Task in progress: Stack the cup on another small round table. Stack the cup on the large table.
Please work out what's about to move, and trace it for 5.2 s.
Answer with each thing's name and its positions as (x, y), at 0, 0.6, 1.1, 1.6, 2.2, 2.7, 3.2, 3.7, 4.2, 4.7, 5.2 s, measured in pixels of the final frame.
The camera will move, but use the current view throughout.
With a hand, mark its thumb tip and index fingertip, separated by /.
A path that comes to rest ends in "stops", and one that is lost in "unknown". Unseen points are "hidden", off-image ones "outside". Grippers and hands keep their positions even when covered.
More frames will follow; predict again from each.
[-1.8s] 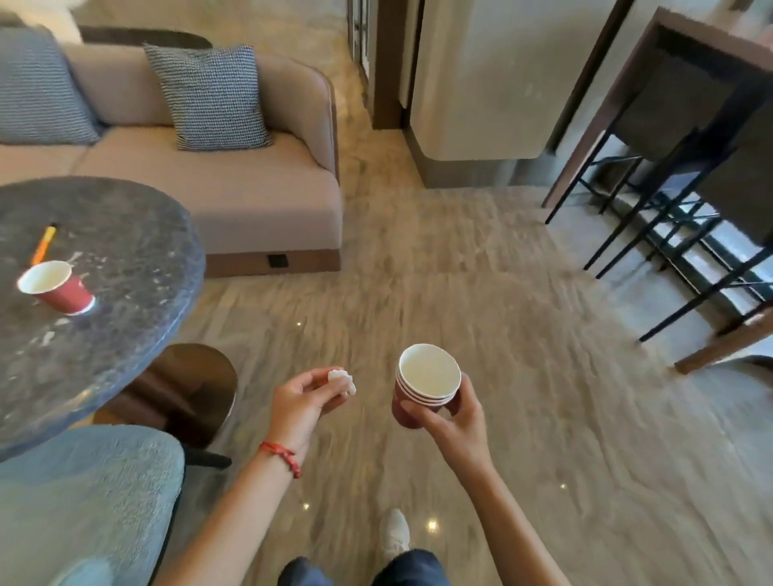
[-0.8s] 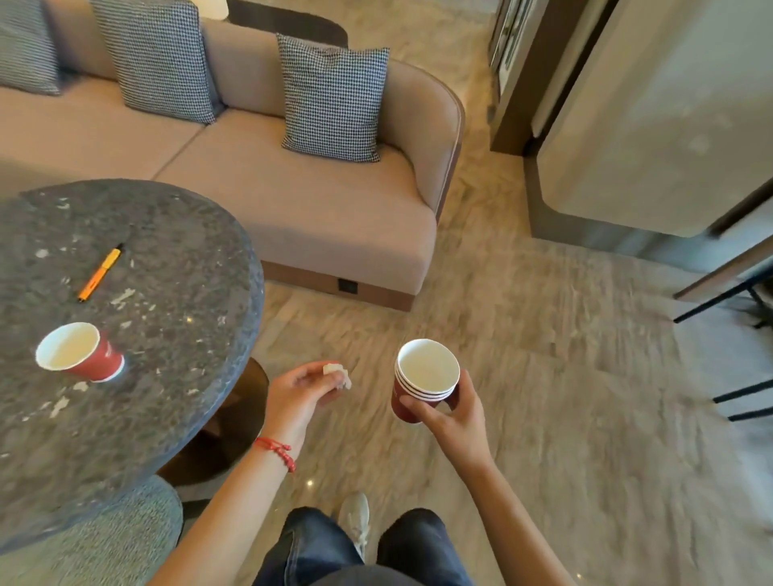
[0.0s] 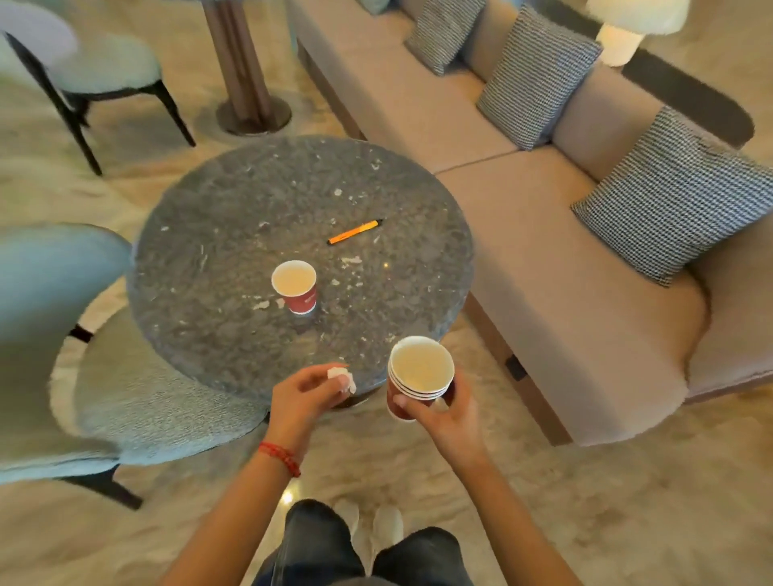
stack of red paper cups: (419, 376) (309, 259) (293, 258) (297, 278) (238, 296) (46, 526) outside outside hidden hidden hidden
crumpled white tissue: (342, 378) (250, 317) (236, 305) (226, 304) (181, 370) outside outside outside hidden hidden hidden
red paper cup: (296, 286) (296, 286) (296, 286) (296, 286) (243, 323) (86, 549) outside outside hidden hidden hidden
left hand: (345, 379)/(345, 368) (255, 317)/(251, 308) (238, 306)/(235, 298) (230, 303)/(226, 295) (184, 368)/(174, 362) outside outside outside unknown
right hand: (394, 401)/(425, 361) (291, 284)/(314, 246) (278, 282)/(297, 243) (282, 303)/(298, 264) (237, 329)/(231, 287) (60, 565)/(19, 524) outside outside unknown

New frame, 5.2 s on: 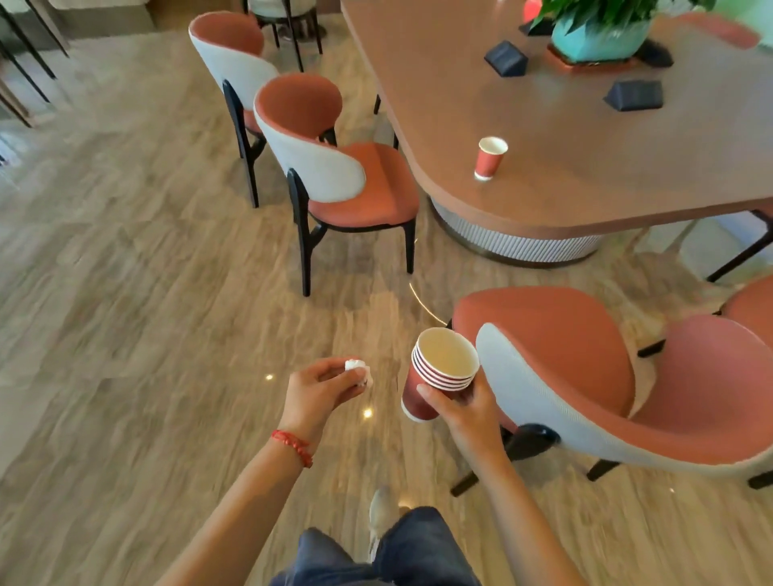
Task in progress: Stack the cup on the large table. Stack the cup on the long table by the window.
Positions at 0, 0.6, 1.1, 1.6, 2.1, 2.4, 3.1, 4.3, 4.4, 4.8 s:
stack of red paper cups: (441, 370) (464, 197) (494, 132) (511, 114) (496, 140) (492, 156) (419, 112) (30, 159) outside outside
crumpled white tissue: (358, 370) (407, 195) (439, 139) (446, 135) (444, 140) (438, 142) (377, 127) (14, 203) outside outside
red paper cup: (420, 400) (446, 210) (475, 142) (495, 122) hidden hidden hidden hidden hidden hidden
red paper cup: (489, 158) (489, 158) (489, 158) (489, 158) (489, 158) (489, 165) (416, 126) (55, 169) (21, 163) outside
left hand: (362, 370)/(361, 365) (409, 192)/(409, 190) (440, 139)/(442, 135) (448, 135)/(449, 132) (445, 141)/(446, 135) (439, 142)/(439, 138) (378, 126)/(377, 124) (16, 199)/(8, 200) outside outside
right hand: (415, 386)/(441, 349) (445, 199)/(466, 194) (474, 134)/(493, 134) (495, 118)/(513, 115) (478, 146)/(497, 138) (473, 160)/(491, 160) (410, 122)/(417, 113) (52, 174)/(26, 166) (17, 168)/outside outside

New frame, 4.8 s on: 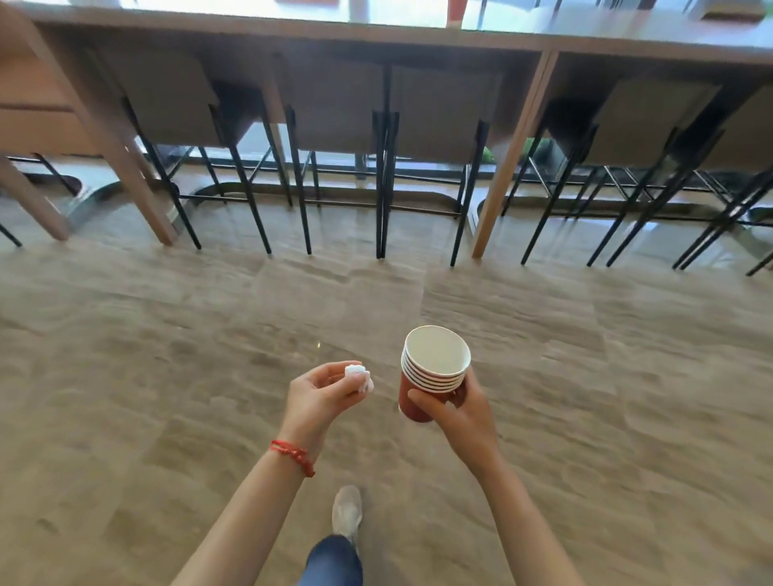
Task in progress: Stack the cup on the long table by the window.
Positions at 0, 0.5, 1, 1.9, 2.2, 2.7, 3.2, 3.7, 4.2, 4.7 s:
stack of red paper cups: (434, 367) (426, 224) (447, 140) (457, 44) (470, 11) outside outside outside (505, 0) (570, 34)
crumpled white tissue: (359, 376) (365, 221) (401, 145) (424, 44) (435, 12) (438, 6) (435, 6) (438, 6) (476, 6) (541, 36)
red paper cup: (418, 401) (409, 235) (436, 145) (447, 47) (461, 19) outside outside hidden hidden hidden
red paper cup: (457, 11) (457, 11) (457, 11) (457, 11) (457, 11) (457, 11) (457, 11) (457, 14) (493, 15) (550, 50)
left hand: (364, 376)/(363, 367) (369, 222)/(368, 217) (404, 146)/(403, 142) (426, 43)/(427, 41) (438, 8)/(437, 10) (440, 4)/(439, 4) (437, 4)/(437, 4) (440, 5)/(440, 5) (477, 3)/(479, 5) (543, 34)/(545, 33)
right hand: (409, 394)/(428, 362) (405, 240)/(424, 223) (431, 153)/(446, 136) (446, 51)/(459, 42) (461, 14)/(471, 11) outside outside (452, 9)/(463, 3) (491, 10)/(506, 2) (551, 40)/(572, 38)

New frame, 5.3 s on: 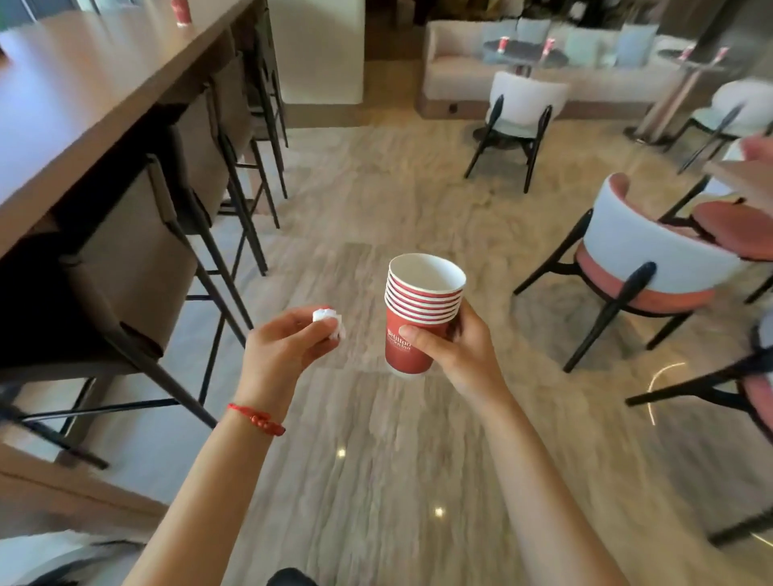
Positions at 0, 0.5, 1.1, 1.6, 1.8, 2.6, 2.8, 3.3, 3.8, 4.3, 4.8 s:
stack of red paper cups: (423, 300) (396, 204) (378, 131) (377, 83) (369, 71) (347, 33) (334, 19) (281, 9) outside outside outside
crumpled white tissue: (327, 321) (328, 219) (330, 141) (337, 93) (332, 81) (318, 45) (310, 35) (268, 24) (216, 11) (182, 4) (172, 7)
red paper cup: (411, 347) (386, 240) (372, 158) (373, 105) (365, 92) (346, 49) (335, 34) (288, 21) (237, 12) outside outside
left hand: (332, 317)/(335, 315) (332, 218)/(334, 218) (332, 141)/(333, 138) (338, 93)/(340, 91) (334, 80)/(335, 78) (319, 45)/(320, 42) (311, 35)/(311, 32) (268, 23)/(267, 21) (215, 9)/(214, 7) (183, 5)/(181, 1) (172, 6)/(169, 3)
right hand: (397, 335)/(417, 297) (376, 223)/(393, 204) (366, 144)/(376, 134) (368, 93)/(375, 87) (358, 79)/(367, 74) (342, 40)/(345, 38) (331, 27)/(332, 24) (285, 16)/(277, 12) (235, 6)/(223, 2) outside outside

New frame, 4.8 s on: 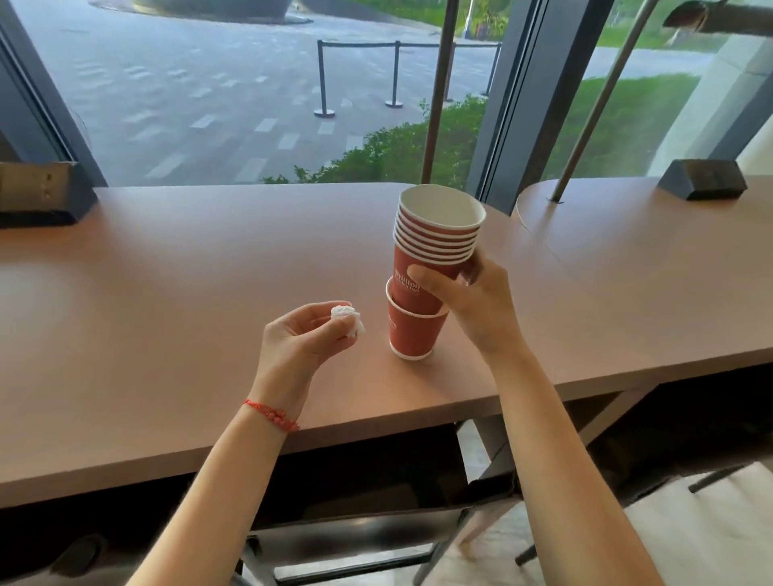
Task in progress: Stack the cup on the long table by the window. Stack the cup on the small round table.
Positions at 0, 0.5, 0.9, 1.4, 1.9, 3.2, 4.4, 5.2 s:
stack of red paper cups: (435, 242) (423, 280) (515, 332) outside hidden hidden hidden hidden
crumpled white tissue: (347, 318) (344, 324) (386, 352) (595, 546) outside hidden hidden hidden
red paper cup: (414, 326) (412, 331) (476, 387) outside hidden hidden hidden hidden
left hand: (354, 316)/(353, 306) (352, 324)/(350, 313) (395, 355)/(396, 341) (606, 542)/(618, 546) outside unknown
right hand: (407, 275)/(431, 237) (398, 322)/(422, 282) (472, 378)/(505, 337) outside unknown

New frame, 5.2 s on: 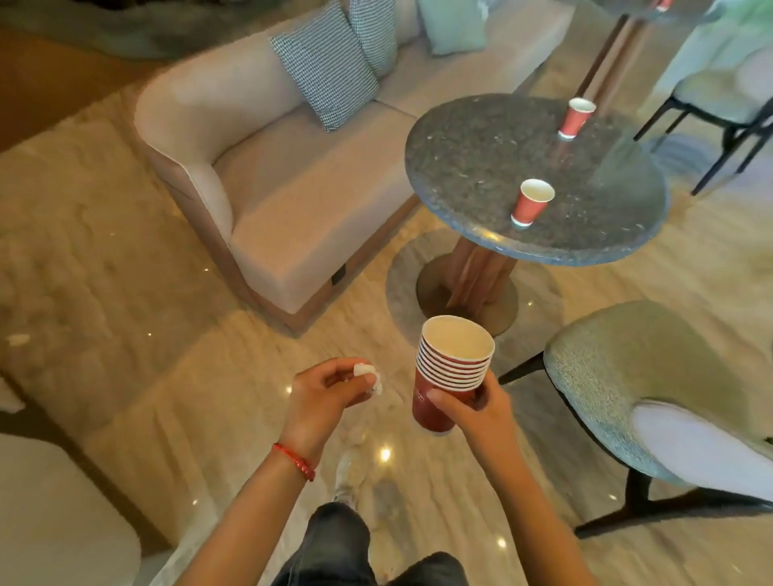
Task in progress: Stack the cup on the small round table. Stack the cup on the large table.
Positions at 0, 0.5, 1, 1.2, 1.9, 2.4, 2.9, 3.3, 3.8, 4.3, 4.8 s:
stack of red paper cups: (454, 358) (503, 246) (563, 184) (575, 172) (547, 179) (531, 204) (542, 198) (582, 218) (666, 296) outside outside
crumpled white tissue: (367, 376) (410, 233) (477, 192) (495, 181) (496, 175) (489, 176) (495, 176) (534, 193) (623, 248) (733, 424) outside
red paper cup: (436, 406) (473, 277) (537, 210) (552, 195) (534, 198) hidden hidden hidden hidden hidden hidden
red paper cup: (531, 203) (531, 203) (531, 203) (531, 203) (531, 203) (531, 203) (521, 209) (551, 222) (619, 284) (704, 478) outside
left hand: (371, 374)/(372, 362) (414, 236)/(417, 225) (478, 194)/(482, 185) (498, 183)/(500, 174) (497, 177)/(500, 169) (490, 178)/(493, 170) (496, 179)/(500, 171) (535, 195)/(539, 192) (624, 254)/(632, 248) (720, 431)/(750, 433) outside
right hand: (424, 390)/(449, 350) (469, 269)/(494, 247) (537, 199)/(556, 188) (547, 187)/(568, 174) (528, 191)/(549, 181) (507, 219)/(536, 200) (515, 211)/(543, 198) (552, 212)/(572, 226) (623, 277)/(655, 298) (717, 472)/(756, 515) outside

